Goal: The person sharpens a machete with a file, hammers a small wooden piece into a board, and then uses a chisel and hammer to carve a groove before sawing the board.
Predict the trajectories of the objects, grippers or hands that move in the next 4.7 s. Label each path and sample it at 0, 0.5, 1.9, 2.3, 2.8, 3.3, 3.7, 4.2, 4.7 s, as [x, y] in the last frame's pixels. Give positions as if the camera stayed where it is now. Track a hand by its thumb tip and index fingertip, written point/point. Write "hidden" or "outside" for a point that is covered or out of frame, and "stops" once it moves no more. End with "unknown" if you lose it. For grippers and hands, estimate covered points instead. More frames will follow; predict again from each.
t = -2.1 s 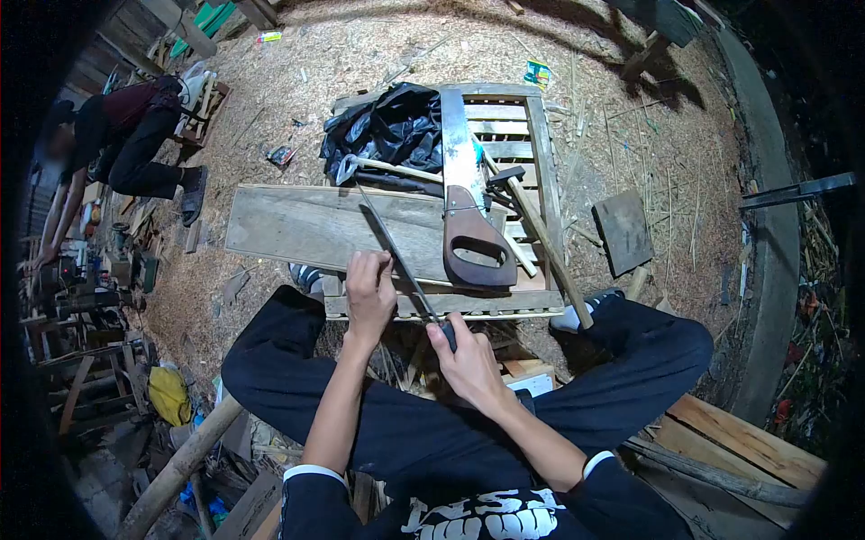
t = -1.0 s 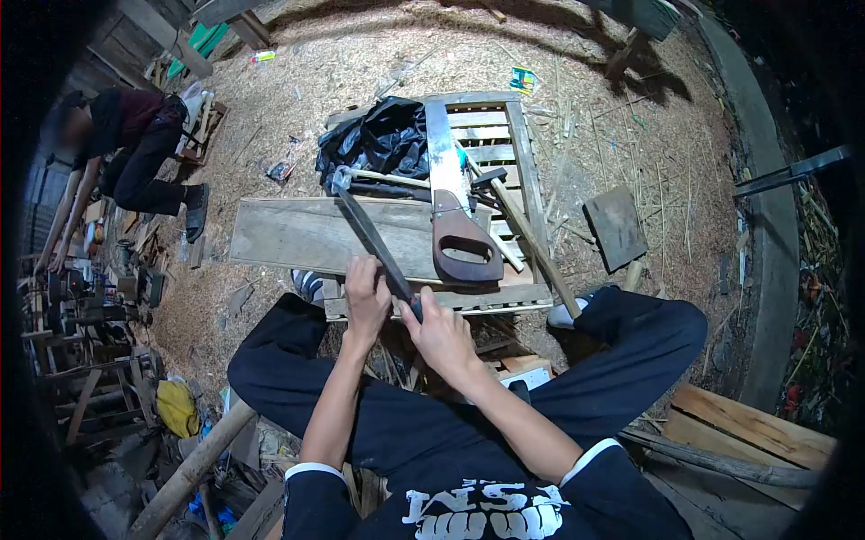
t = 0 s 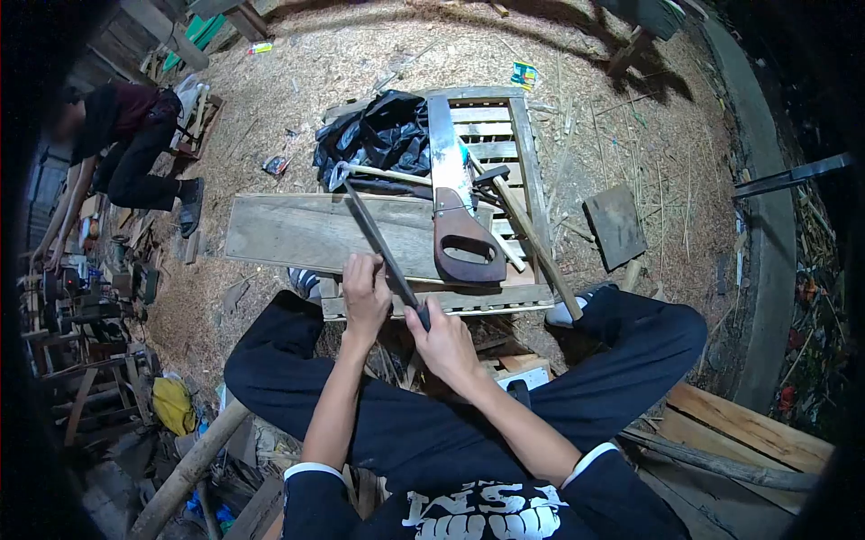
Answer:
machete with black handle: [385, 252] [384, 263] [582, 167] [562, 186] [544, 198] stops
wooden-handled hammer: [522, 224] [522, 224] [522, 224] [522, 224] [522, 224] [519, 214] [564, 217] [573, 266] [569, 269]
small wooden peg: [381, 265] [376, 264] [545, 186] [556, 178] [507, 208] [474, 241] [497, 242] [536, 232] [533, 231]
left hand: [379, 262]/[378, 260] [377, 264]/[375, 264] [540, 190]/[538, 174] [554, 186]/[553, 166] [509, 224]/[503, 196] [470, 242]/[468, 228] [496, 244]/[495, 234] [527, 244]/[537, 230] [525, 242]/[534, 226]
right hand: [407, 309]/[426, 308] [409, 320]/[430, 320] [587, 220]/[597, 207] [563, 216]/[575, 198] [554, 203]/[556, 185] [522, 240]/[533, 213] [565, 233]/[567, 232] [573, 282]/[581, 268] [570, 286]/[576, 271]

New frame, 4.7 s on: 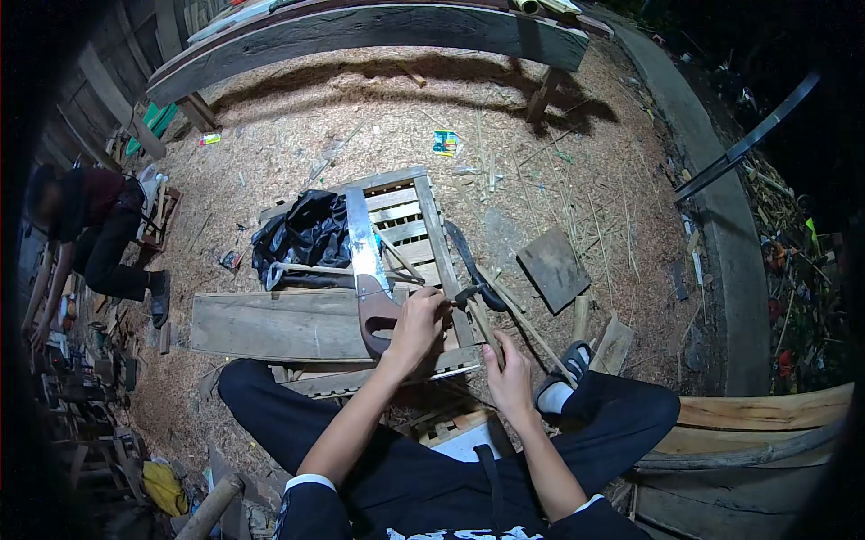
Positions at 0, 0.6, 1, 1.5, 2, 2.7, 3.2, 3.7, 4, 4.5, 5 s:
wooden-handled hammer: [485, 328] [491, 325] [483, 331] [483, 331] [502, 326] [482, 330] [477, 330] [489, 327] [491, 329] [492, 328] [508, 315]
right hand: [488, 344]/[495, 328] [493, 344]/[498, 325] [487, 350]/[492, 330] [485, 357]/[492, 331] [498, 348]/[511, 320] [487, 352]/[493, 323] [484, 354]/[491, 327] [496, 349]/[507, 322] [496, 353]/[504, 327] [496, 350]/[502, 328] [502, 343]/[510, 321]

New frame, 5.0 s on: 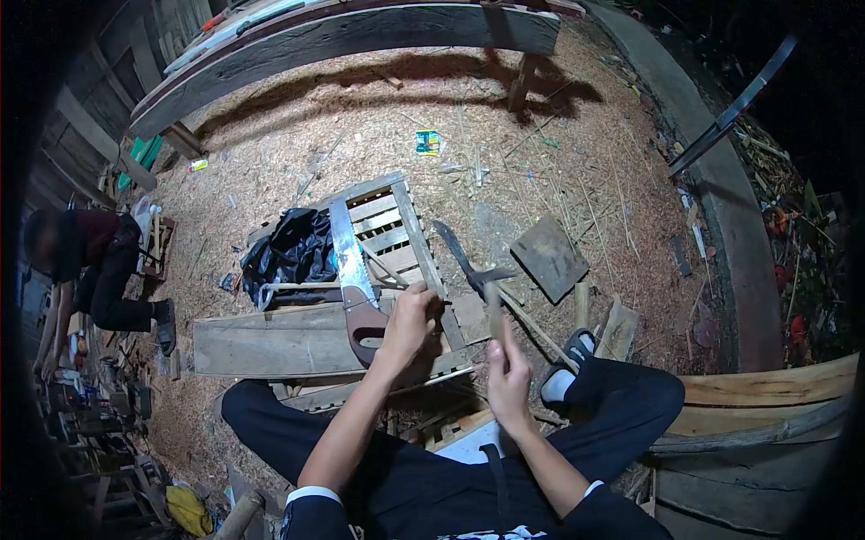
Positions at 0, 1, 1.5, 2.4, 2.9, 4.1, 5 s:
wooden-handled hammer: [495, 315] [480, 319] [469, 327] [490, 310] [472, 318] [496, 315] [466, 328]
right hand: [491, 344]/[498, 320] [483, 347]/[491, 316] [478, 351]/[483, 322] [486, 340]/[496, 307] [473, 343]/[477, 317] [490, 340]/[501, 306] [479, 349]/[481, 316]

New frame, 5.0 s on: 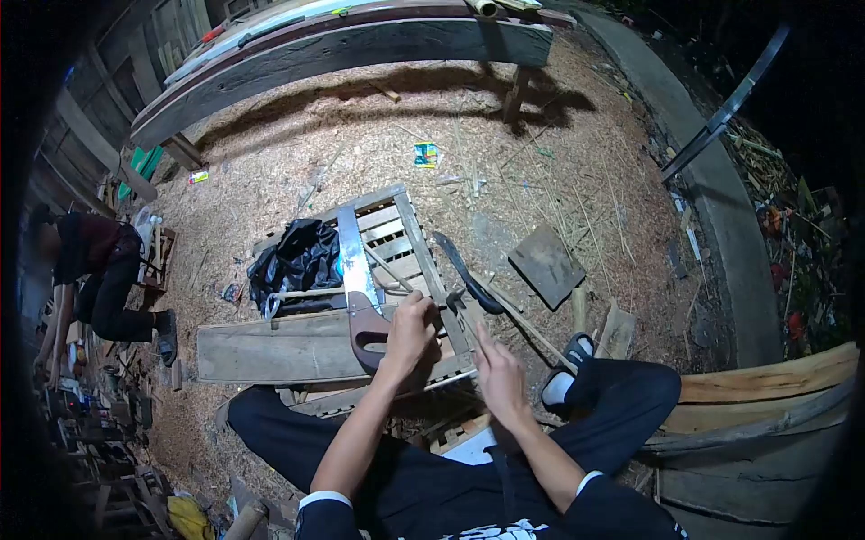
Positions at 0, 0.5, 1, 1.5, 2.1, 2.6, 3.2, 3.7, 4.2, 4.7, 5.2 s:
wooden-handled hammer: [469, 331] [493, 314] [441, 315] [418, 320] [418, 320] [418, 320] [418, 320] [418, 320] [418, 320] [459, 312] [488, 340]
small wooden peg: [439, 306] [439, 304] [408, 334] [405, 346] [407, 359] [404, 364] [411, 367] [414, 363] [422, 351] [428, 338] [454, 319]
left hand: [430, 320]/[431, 311] [435, 312]/[436, 301] [400, 343]/[394, 330] [398, 353]/[393, 340] [397, 365]/[398, 358] [392, 374]/[388, 372] [402, 373]/[392, 365] [405, 372]/[399, 361] [415, 357]/[411, 345] [429, 337]/[425, 328] [448, 323]/[450, 313]
right hand: [482, 351]/[483, 320] [494, 337]/[501, 307] [453, 338]/[459, 301] [415, 340]/[415, 320] [412, 375]/[406, 356] [412, 369]/[413, 357] [419, 366]/[420, 355] [418, 367]/[418, 356] [427, 359]/[431, 346] [467, 327]/[472, 308] [490, 350]/[491, 338]

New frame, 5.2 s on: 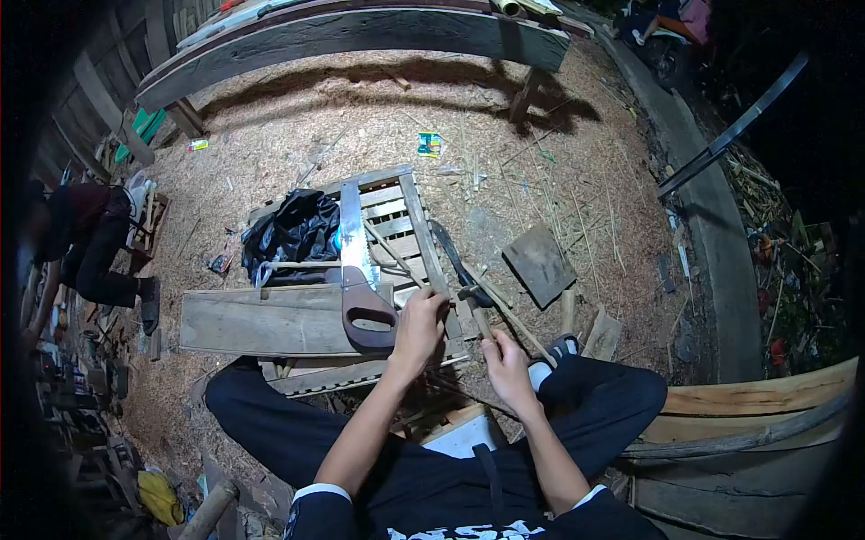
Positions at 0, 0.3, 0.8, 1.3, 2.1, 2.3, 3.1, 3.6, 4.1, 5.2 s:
wooden-handled hammer: [484, 325] [492, 317] [484, 320] [482, 326] [484, 321] [512, 314] [499, 314] [483, 310] [476, 321] [471, 325]
right hand: [485, 336]/[486, 326] [490, 333]/[485, 324] [487, 336]/[489, 320] [483, 337]/[481, 323] [482, 334]/[486, 314] [502, 329]/[499, 316] [488, 334]/[491, 314] [481, 334]/[483, 318] [479, 337]/[482, 319] [477, 341]/[481, 320]

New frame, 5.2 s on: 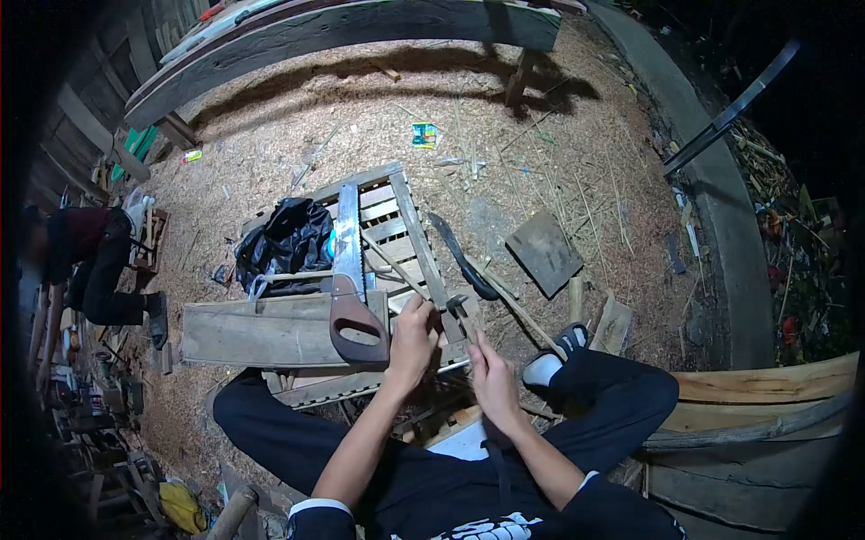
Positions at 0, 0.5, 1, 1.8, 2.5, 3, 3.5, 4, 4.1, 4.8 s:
wooden-handled hammer: [469, 331] [466, 330] [492, 324] [491, 327] [468, 328] [463, 328] [423, 298] stops
small wooden peg: [438, 310] [437, 309] [439, 311] [439, 311] [436, 312] [434, 316] [383, 330] [353, 341] [358, 342] [370, 353]
left hand: [435, 320]/[434, 309] [431, 316]/[431, 306] [434, 313]/[431, 309] [433, 313]/[430, 308] [428, 317]/[431, 309] [428, 318]/[427, 314] [374, 334]/[362, 318] [353, 350]/[334, 325] [353, 352]/[336, 323] [362, 364]/[362, 345]
right hand: [476, 346]/[481, 323] [479, 342]/[486, 322] [488, 345]/[495, 324] [487, 343]/[489, 322] [468, 343]/[471, 324] [471, 344]/[474, 322] [427, 318]/[430, 283] [362, 343]/[363, 334] [367, 345]/[369, 334] [373, 355]/[375, 350]

